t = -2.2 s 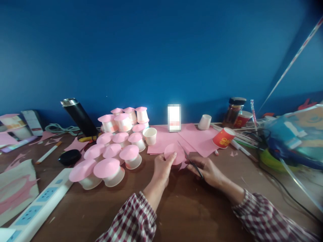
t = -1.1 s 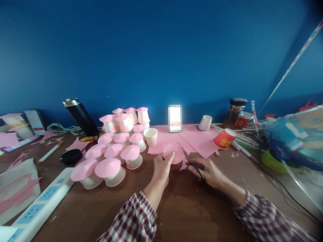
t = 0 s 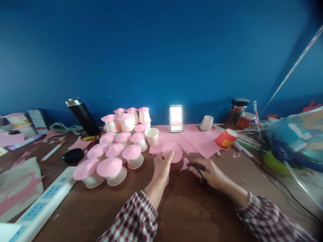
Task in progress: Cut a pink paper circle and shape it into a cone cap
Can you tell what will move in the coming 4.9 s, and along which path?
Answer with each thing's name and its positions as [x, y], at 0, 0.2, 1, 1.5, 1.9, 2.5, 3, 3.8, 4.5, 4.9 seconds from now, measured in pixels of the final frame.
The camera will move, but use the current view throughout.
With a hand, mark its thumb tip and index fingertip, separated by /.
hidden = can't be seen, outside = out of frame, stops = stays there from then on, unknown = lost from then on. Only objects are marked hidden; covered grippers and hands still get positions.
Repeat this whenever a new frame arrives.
pink paper circle: [173, 153] [172, 153] [172, 152] [171, 156] [176, 156] stops
black-handled scissors: [194, 165] [194, 165] [195, 164] [198, 158] [194, 163] stops
left hand: [174, 150]/[175, 152] [174, 150]/[175, 151] [173, 149]/[173, 151] [173, 150]/[170, 148] [178, 153]/[177, 151] [179, 155]/[176, 153] stops
right hand: [188, 169]/[186, 168] [188, 169]/[187, 168] [189, 166]/[187, 164] [192, 160]/[192, 152] [191, 167]/[185, 163] [192, 167]/[186, 165] stops

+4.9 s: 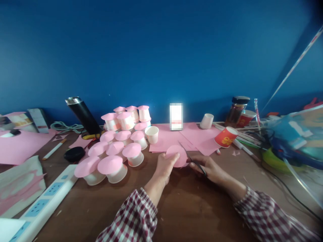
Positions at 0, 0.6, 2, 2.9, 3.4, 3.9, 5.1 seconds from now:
pink paper circle: [177, 156] [170, 147] [173, 151] [178, 155] [183, 159] [174, 154] [173, 147]
black-handled scissors: [193, 161] [197, 155] [197, 155] [195, 158] [194, 159] [195, 156] [194, 161]
left hand: [180, 153]/[177, 153] [163, 145]/[168, 143] [177, 153]/[173, 149] [177, 156]/[175, 151] [182, 159]/[180, 155] [175, 153]/[169, 147] [172, 150]/[173, 149]
right hand: [190, 164]/[186, 163] [194, 158]/[200, 153] [196, 158]/[193, 149] [195, 160]/[190, 156] [194, 161]/[191, 157] [194, 160]/[190, 155] [189, 163]/[186, 155]

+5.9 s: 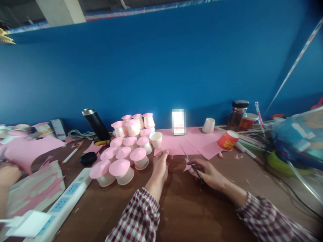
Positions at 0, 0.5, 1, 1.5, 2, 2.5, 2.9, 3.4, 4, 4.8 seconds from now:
pink paper circle: [168, 148] [168, 148] [172, 150] [174, 152] [175, 151] [175, 151] [174, 151] [174, 150] [178, 151] [180, 152]
black-handled scissors: [193, 166] [192, 169] [192, 169] [191, 169] [190, 169] [191, 168] [191, 169] [208, 166] [228, 174] [250, 180]
left hand: [170, 149]/[168, 152] [168, 150]/[167, 152] [175, 152]/[173, 153] [177, 153]/[176, 154] [177, 153]/[176, 154] [177, 153]/[176, 155] [177, 152]/[176, 155] [176, 152]/[174, 155] [179, 154]/[177, 158] [180, 156]/[178, 159]
right hand: [189, 170]/[186, 165] [188, 174]/[186, 171] [188, 174]/[186, 171] [188, 173]/[185, 169] [187, 173]/[185, 169] [187, 173]/[185, 169] [187, 173]/[185, 169] [210, 168]/[207, 162] [234, 178]/[228, 170] [243, 160]/[243, 159]

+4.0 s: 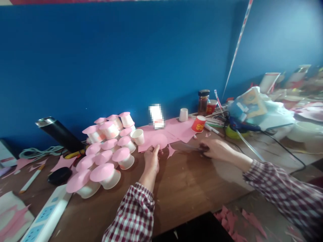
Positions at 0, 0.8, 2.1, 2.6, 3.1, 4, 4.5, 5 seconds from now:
pink paper circle: [159, 142] [161, 143] [163, 142] [162, 143] [161, 143] [161, 144] [162, 145] [167, 154]
black-handled scissors: [200, 149] [215, 149] stops
red paper cup: [199, 124] [199, 124] [207, 128] [205, 130] stops
white glue stick: [208, 127] [208, 127] hidden hidden hidden [179, 127] [174, 136] [176, 144]
left hand: [161, 144]/[159, 148] [161, 145]/[160, 149] [163, 145]/[162, 148] [162, 146]/[161, 148] [162, 146]/[162, 149] [162, 146]/[162, 149] [162, 146]/[158, 144] [165, 154]/[158, 149]
right hand: [205, 152]/[201, 147] [210, 136]/[210, 136] [203, 130]/[208, 123] [213, 131]/[211, 126] [210, 127]/[208, 126] [183, 132]/[182, 131] [177, 140]/[176, 138] [179, 139]/[180, 143]

